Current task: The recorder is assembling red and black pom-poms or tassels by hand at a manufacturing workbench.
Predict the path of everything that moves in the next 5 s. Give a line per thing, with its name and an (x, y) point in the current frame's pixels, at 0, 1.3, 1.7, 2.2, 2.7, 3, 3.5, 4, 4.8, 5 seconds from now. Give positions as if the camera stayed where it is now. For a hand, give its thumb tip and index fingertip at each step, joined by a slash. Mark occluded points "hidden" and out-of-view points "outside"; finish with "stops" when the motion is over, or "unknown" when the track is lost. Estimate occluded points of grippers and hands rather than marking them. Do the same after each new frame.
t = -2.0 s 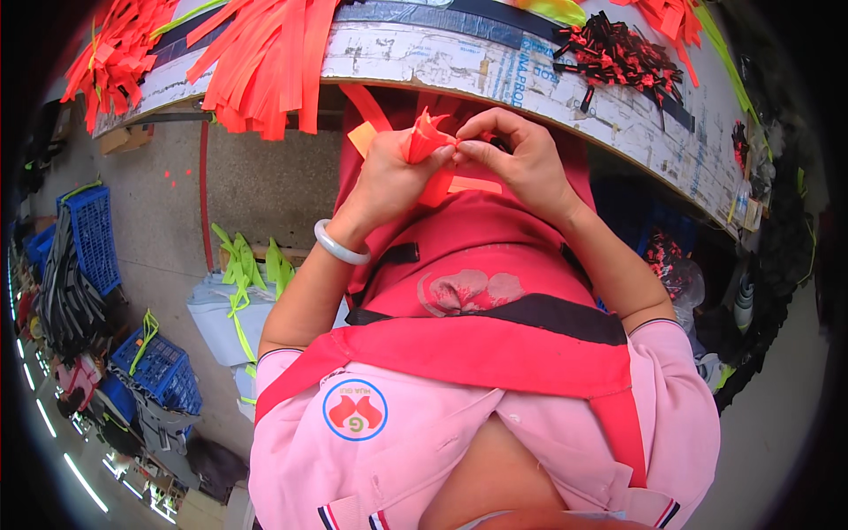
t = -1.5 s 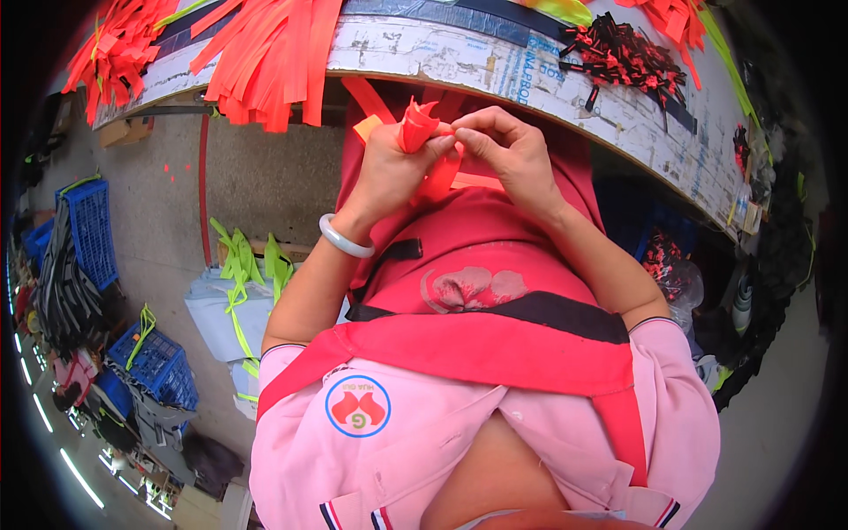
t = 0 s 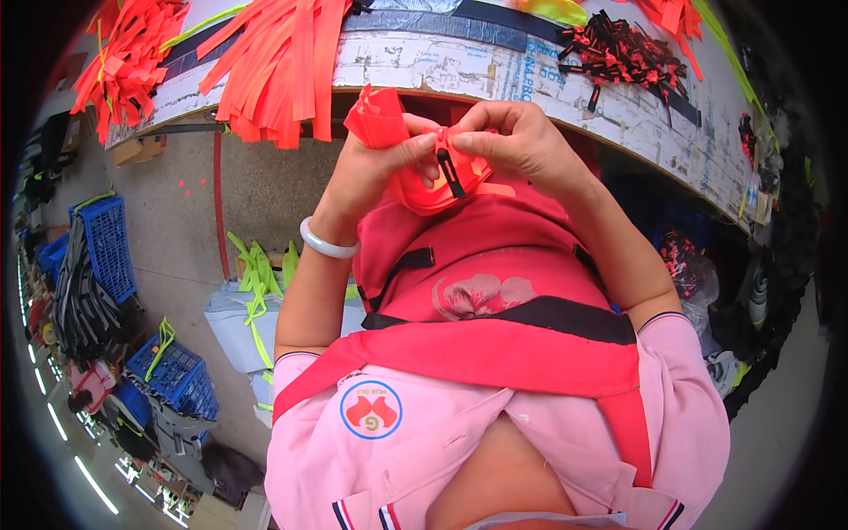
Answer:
bundle of orange zipper strips: (382, 130) (418, 159) (422, 158) (426, 159) (427, 160) (402, 145) (363, 174) (333, 143) (366, 142) (361, 133)
orange zipper strip: (444, 138) (446, 147) (447, 147) (448, 152) (451, 153) (452, 157) (421, 43) (318, 69) stops
black zipper slider with pull tab: (449, 172) (470, 177) (473, 179) (474, 191) (472, 184) (468, 177) (413, 95) hidden hidden hidden
left hand: (432, 137)/(439, 131) (455, 161)/(461, 148) (456, 165)/(461, 150) (452, 171)/(452, 163) (455, 165)/(452, 161) (448, 156)/(445, 155) (407, 155)/(406, 154) (385, 131)/(386, 120) (407, 140)/(410, 132) (397, 127)/(410, 123)
right hand: (460, 140)/(460, 144) (454, 161)/(462, 148) (457, 161)/(462, 146) (454, 167)/(457, 153) (455, 163)/(462, 150) (459, 161)/(463, 148) (419, 69)/(417, 68) (381, 69)/(375, 73) (425, 121)/(421, 126) (430, 127)/(424, 128)

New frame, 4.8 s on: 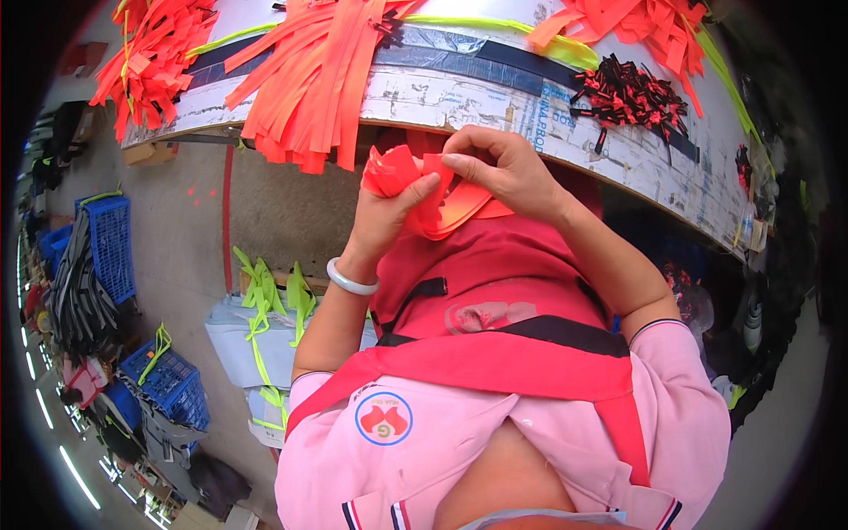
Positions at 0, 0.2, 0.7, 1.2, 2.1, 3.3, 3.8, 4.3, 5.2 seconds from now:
bundle of orange zipper strips: (394, 175) (389, 166) (406, 174) (428, 202) (440, 172) (447, 182) (448, 181) (422, 168) (413, 168)
orange zipper strip: (435, 172) (440, 187) (443, 168) (454, 191) (474, 166) (474, 172) (472, 173) (477, 175) (469, 195)
black zipper slider with pull tab: hidden hidden hidden hidden (500, 179) (489, 182) (496, 194) (453, 203) (443, 210)
left hand: (432, 177)/(434, 169) (424, 163)/(435, 160) (445, 177)/(441, 169) (459, 197)/(453, 187) (469, 174)/(474, 168) (475, 182)/(478, 175) (473, 185)/(480, 184) (456, 172)/(461, 162) (452, 180)/(460, 176)
right hand: (452, 161)/(447, 165) (457, 168)/(450, 167) (457, 164)/(455, 161) (466, 191)/(468, 193) (500, 163)/(487, 147) (492, 167)/(479, 169) (486, 166)/(483, 175) (493, 169)/(485, 162) (477, 194)/(483, 197)

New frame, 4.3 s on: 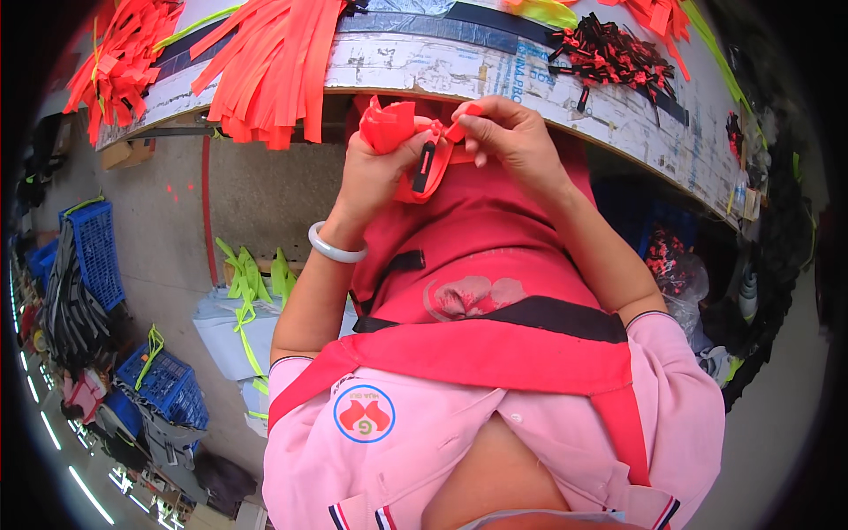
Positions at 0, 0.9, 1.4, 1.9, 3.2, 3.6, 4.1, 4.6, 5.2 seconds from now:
bundle of orange zipper strips: (388, 131) (377, 131) (380, 132) (394, 151) (403, 152) (401, 150) (392, 137) (344, 155) (349, 141)
orange zipper strip: (448, 135) (440, 156) (435, 151) (426, 143) (433, 143) (430, 139) (421, 162) (417, 132) (330, 63)
black zipper slider with pull tab: (424, 166) (412, 172) (447, 179) (453, 180) (438, 187) (437, 190) (429, 170) (410, 140) outside
left hand: (425, 132)/(430, 123) (420, 140)/(429, 137) (423, 145)/(428, 142) (435, 157)/(435, 149) (435, 152)/(440, 145) (434, 148)/(436, 143) (427, 146)/(420, 142) (389, 146)/(391, 143) (392, 135)/(395, 131)
right hand: (465, 126)/(456, 121) (447, 153)/(455, 156) (444, 154)/(450, 157) (439, 158)/(440, 142) (438, 156)/(440, 146) (435, 152)/(440, 140) (437, 154)/(442, 145) (417, 114)/(411, 112) (388, 86)/(377, 87)

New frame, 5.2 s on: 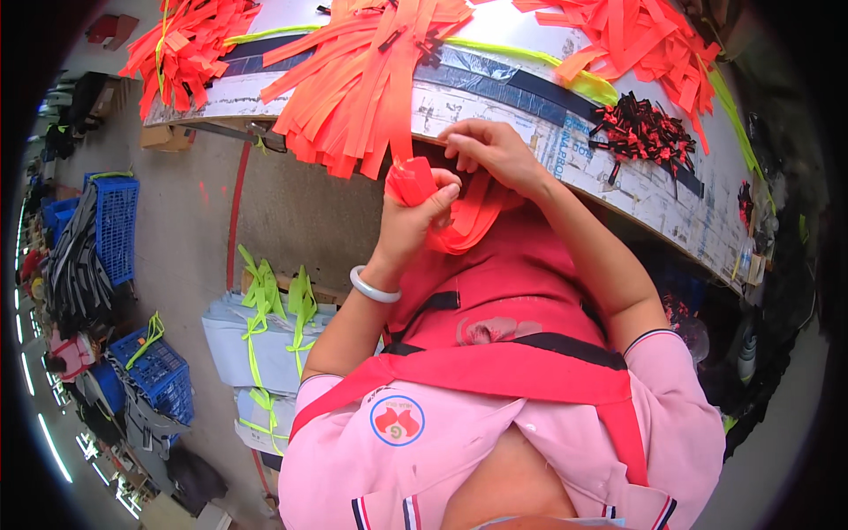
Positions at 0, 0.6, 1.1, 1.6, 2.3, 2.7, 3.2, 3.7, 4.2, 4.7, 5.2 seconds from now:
bundle of orange zipper strips: (413, 185) (422, 180) (425, 181) (445, 207) (443, 210) (443, 215) (436, 225) (441, 191) (495, 242) (465, 204) (468, 210)
left hand: (452, 187)/(454, 184) (473, 190)/(475, 178) (473, 195)/(472, 171) (489, 243)/(488, 171) (478, 244)/(482, 179) (467, 247)/(479, 206) (467, 242)/(474, 216) (479, 205)/(478, 196) (507, 224)/(508, 217) (490, 213)/(492, 213) (491, 219)/(490, 217)
right hand: (451, 142)/(439, 140) (491, 162)/(486, 162) (496, 189)/(493, 192) (475, 225)/(467, 214) (475, 223)/(471, 211) (479, 215)/(468, 205) (482, 215)/(476, 206) (497, 200)/(495, 192) (484, 221)/(481, 226) (635, 155)/(647, 150) (664, 127)/(676, 116)

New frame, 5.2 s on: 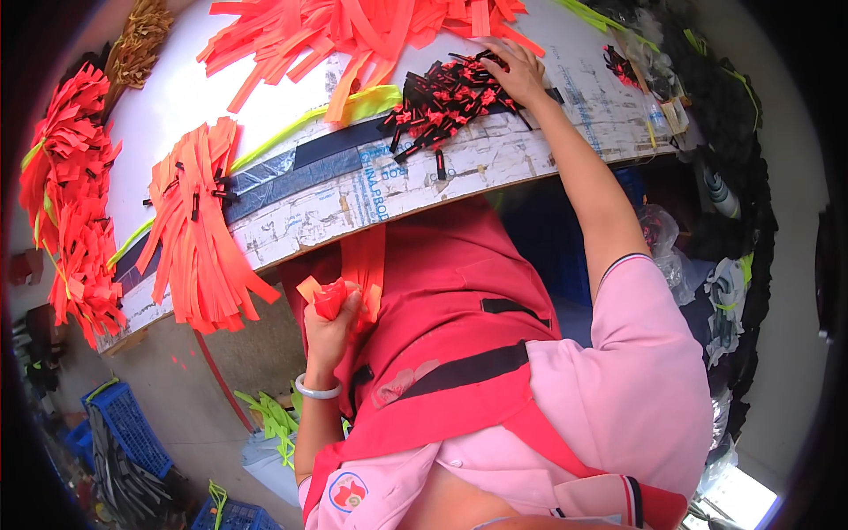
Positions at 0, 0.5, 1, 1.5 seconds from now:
bundle of orange zipper strips: (331, 299) (345, 298) (342, 300) (314, 282)
handful of black and red zipper sliders: (496, 69) (499, 71) (505, 82) (390, 197)
left hand: (354, 294)/(355, 291) (367, 294)/(370, 296) (365, 296)/(368, 296) (342, 271)/(351, 267)
right hand: (480, 65)/(487, 45) (489, 59)/(495, 66) (506, 54)/(490, 58) (369, 189)/(357, 195)

